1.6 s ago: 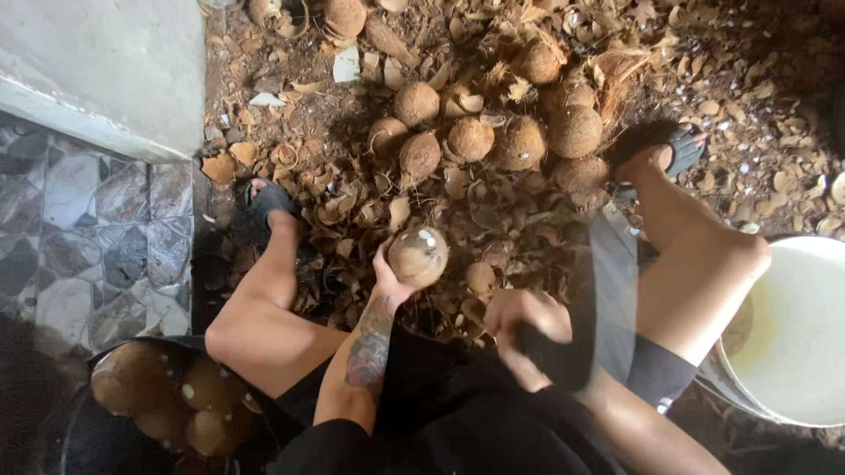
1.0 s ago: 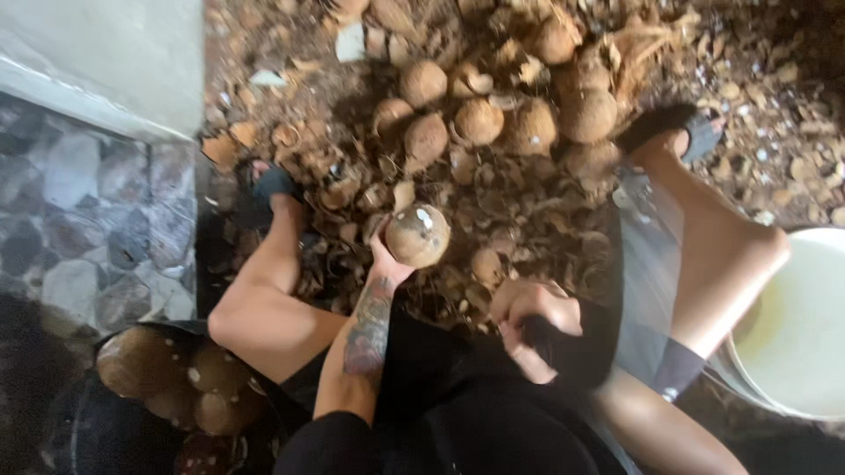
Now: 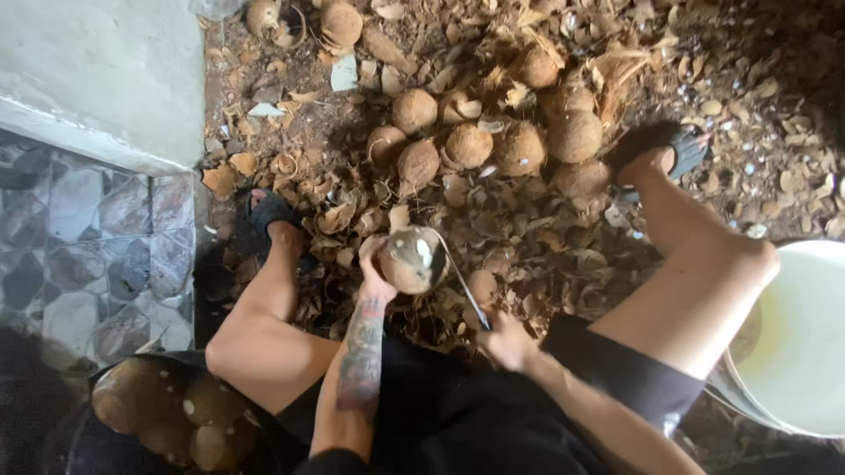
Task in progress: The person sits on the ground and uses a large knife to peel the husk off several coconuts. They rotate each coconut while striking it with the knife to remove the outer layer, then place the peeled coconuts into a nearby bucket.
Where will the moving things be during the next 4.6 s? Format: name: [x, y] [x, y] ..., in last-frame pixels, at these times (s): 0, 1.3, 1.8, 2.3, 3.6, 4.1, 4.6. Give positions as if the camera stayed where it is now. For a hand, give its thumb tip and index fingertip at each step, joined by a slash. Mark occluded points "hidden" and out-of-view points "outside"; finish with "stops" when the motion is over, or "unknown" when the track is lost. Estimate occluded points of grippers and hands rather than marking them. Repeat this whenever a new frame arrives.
smooth coconut with white spots: [413, 260] [417, 264] [415, 259] [404, 245] [413, 246] [424, 260] [414, 254]
large curved knife: [465, 288] [653, 375] [535, 269] [498, 253] [496, 246] [477, 285] [462, 277]
left hand: [375, 241]/[392, 241] [387, 249]/[415, 244] [383, 248]/[393, 246] [363, 242]/[377, 234] [362, 234]/[393, 228] [398, 238]/[410, 246] [379, 244]/[408, 239]
right hand: [483, 344]/[489, 343] [521, 368]/[537, 383] [506, 333]/[512, 326] [496, 330]/[503, 333] [494, 326]/[494, 329] [457, 323]/[470, 356] [472, 326]/[466, 326]

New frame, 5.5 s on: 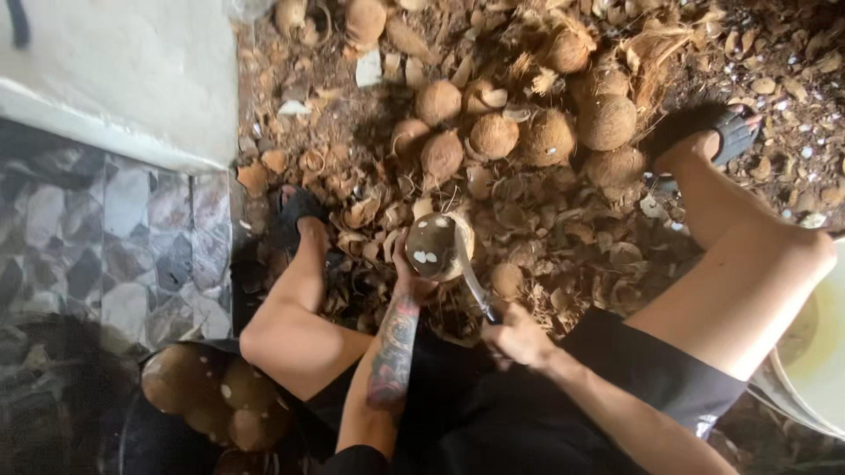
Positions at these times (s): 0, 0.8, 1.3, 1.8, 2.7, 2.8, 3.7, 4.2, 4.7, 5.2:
large curved knife: [471, 277] [522, 249] [493, 269] [487, 274] [525, 259] [610, 293] [521, 230] [482, 275] [488, 304] [579, 395]
left hand: [407, 228]/[432, 231] [400, 236]/[413, 230] [400, 233]/[424, 232] [416, 234]/[427, 233] [396, 229]/[422, 229] [398, 239]/[426, 239] [400, 235]/[425, 226] [410, 239]/[424, 244] [411, 235]/[430, 231] [407, 237]/[436, 235]
right hand: [475, 337]/[484, 345] [514, 322]/[518, 332] [496, 330]/[508, 354] [494, 334]/[502, 354] [509, 322]/[521, 341] [518, 332]/[517, 342] [482, 335]/[484, 339] [500, 348]/[505, 360] [512, 345]/[504, 343] [504, 333]/[507, 333]

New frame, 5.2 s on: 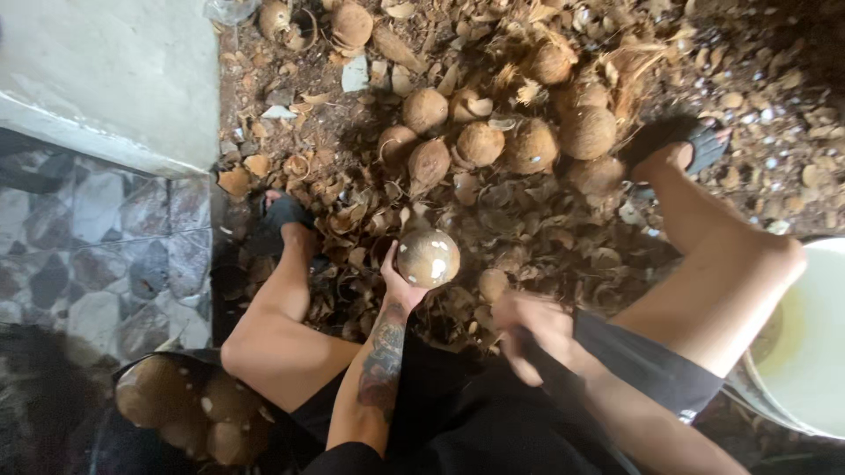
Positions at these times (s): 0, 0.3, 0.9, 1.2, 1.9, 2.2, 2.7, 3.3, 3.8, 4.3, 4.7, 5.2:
large curved knife: [574, 396] [471, 284] [613, 331] [494, 288] [498, 268] [666, 395] [462, 279] [619, 361] [500, 256] [477, 259] [494, 272] [501, 255]
left hand: [396, 247]/[424, 244] [393, 239]/[432, 234] [400, 239]/[418, 242] [404, 241]/[417, 240] [382, 248]/[412, 237] [412, 253]/[428, 248] [399, 234]/[407, 233] [391, 247]/[404, 243] [391, 247]/[410, 246] [407, 263]/[424, 262] [397, 255]/[416, 254] [389, 248]/[404, 245]
right hand: [498, 338]/[501, 338] [492, 331]/[495, 317] [492, 343]/[494, 344] [510, 342]/[523, 360] [507, 328]/[523, 358] [513, 345]/[516, 352] [476, 356]/[488, 372] [514, 333]/[532, 391] [498, 326]/[505, 324] [485, 322]/[493, 321] [498, 320]/[510, 323] [503, 293]/[514, 293]

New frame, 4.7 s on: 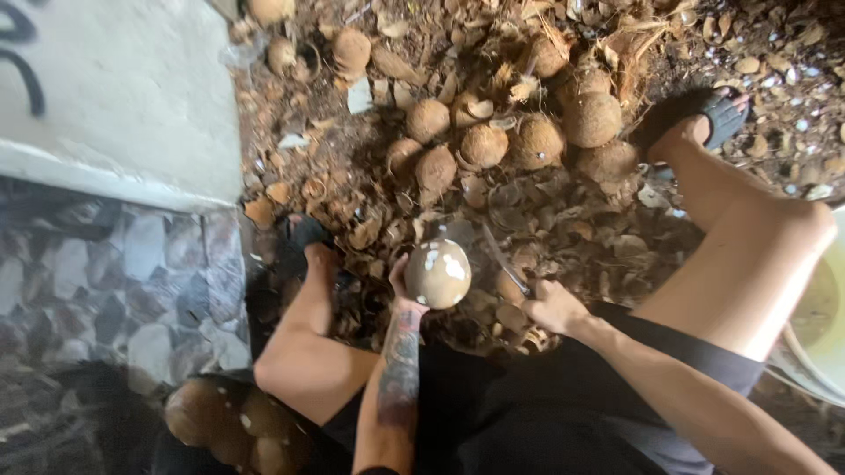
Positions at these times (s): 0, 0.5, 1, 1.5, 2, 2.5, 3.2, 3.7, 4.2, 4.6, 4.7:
smooth coconut with white spots: [437, 273] [433, 263] [442, 259] [399, 223] [107, 469] outside outside stops
large curved knife: [504, 264] [513, 247] [510, 226] [514, 231] stops
hairy brown oval coconut: [436, 170] [436, 170] [436, 170] [436, 170] [436, 170] [436, 170] [436, 170] [436, 170] [442, 153] [433, 154] [437, 161]
left hand: [407, 256]/[427, 254] [400, 250]/[415, 246] [418, 246]/[425, 247] [368, 214]/[375, 202] [101, 466]/[88, 436] outside outside [268, 214]/[273, 210] [469, 178]/[435, 151] [459, 171]/[422, 157] [446, 169]/[410, 165]
right hand: [511, 312]/[526, 314] [518, 285]/[530, 284] [514, 267]/[529, 251] [413, 234]/[417, 212] [176, 419]/[152, 386] [240, 465]/[238, 433] [247, 466]/[227, 472] [505, 201]/[495, 200] [571, 229]/[561, 233] [529, 230]/[522, 226] [508, 250]/[502, 231]

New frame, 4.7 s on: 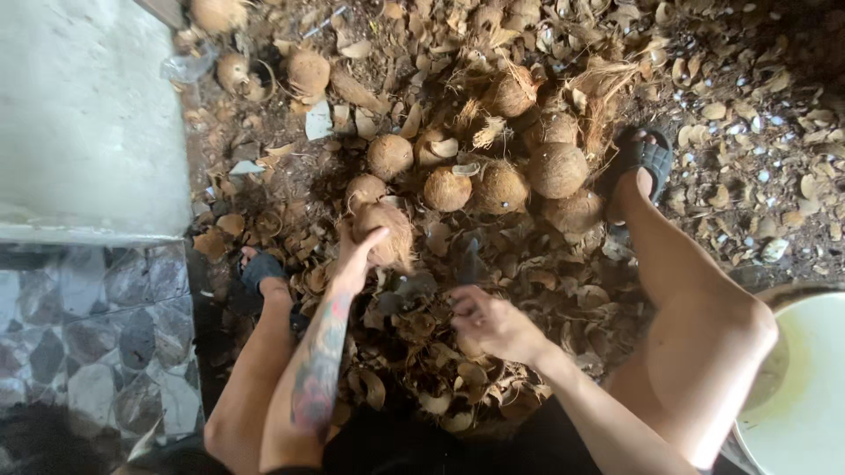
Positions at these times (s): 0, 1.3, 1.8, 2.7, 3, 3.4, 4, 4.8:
large curved knife: [466, 267] [466, 267] [466, 267] [466, 267] [466, 267] [466, 267] [468, 294] [418, 398]
hairy brown oval coconut: [383, 234] [409, 375] [418, 377] [434, 374] [415, 391] [400, 358] [370, 338] [380, 341]
left hand: [397, 232]/[363, 219] [415, 325]/[431, 328] [429, 324]/[446, 338] [433, 329]/[447, 327] [413, 357]/[436, 323] [385, 340]/[406, 321] [359, 315]/[382, 305] [372, 308]/[382, 300]
right hand: [457, 331]/[453, 305] [430, 419]/[448, 390] [432, 386]/[438, 373] [462, 329]/[455, 330] [525, 273]/[519, 262] [511, 267]/[529, 265] [488, 344]/[502, 306] [458, 430]/[468, 431]

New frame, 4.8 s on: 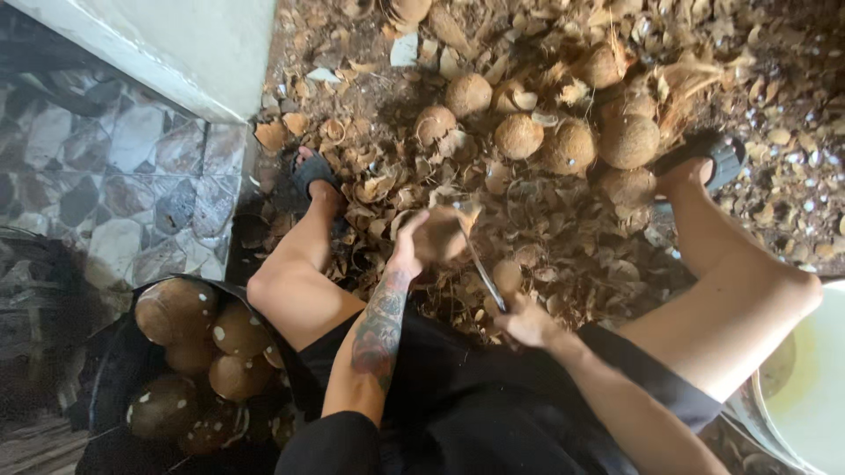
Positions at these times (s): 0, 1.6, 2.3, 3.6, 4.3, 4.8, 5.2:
large curved knife: [482, 270] [649, 314] [642, 364] [532, 263] [519, 267] [516, 266] [630, 191]
left hand: [429, 214]/[433, 218] [413, 222]/[431, 221] [422, 226]/[438, 232] [423, 217]/[438, 222] [437, 224]/[442, 221] [428, 216]/[446, 218] [406, 218]/[435, 215]
right hand: [494, 327]/[501, 333] [531, 357]/[544, 366] [511, 348]/[510, 334] [497, 334]/[503, 339] [494, 335]/[500, 339] [489, 337]/[487, 330] [526, 313]/[542, 306]

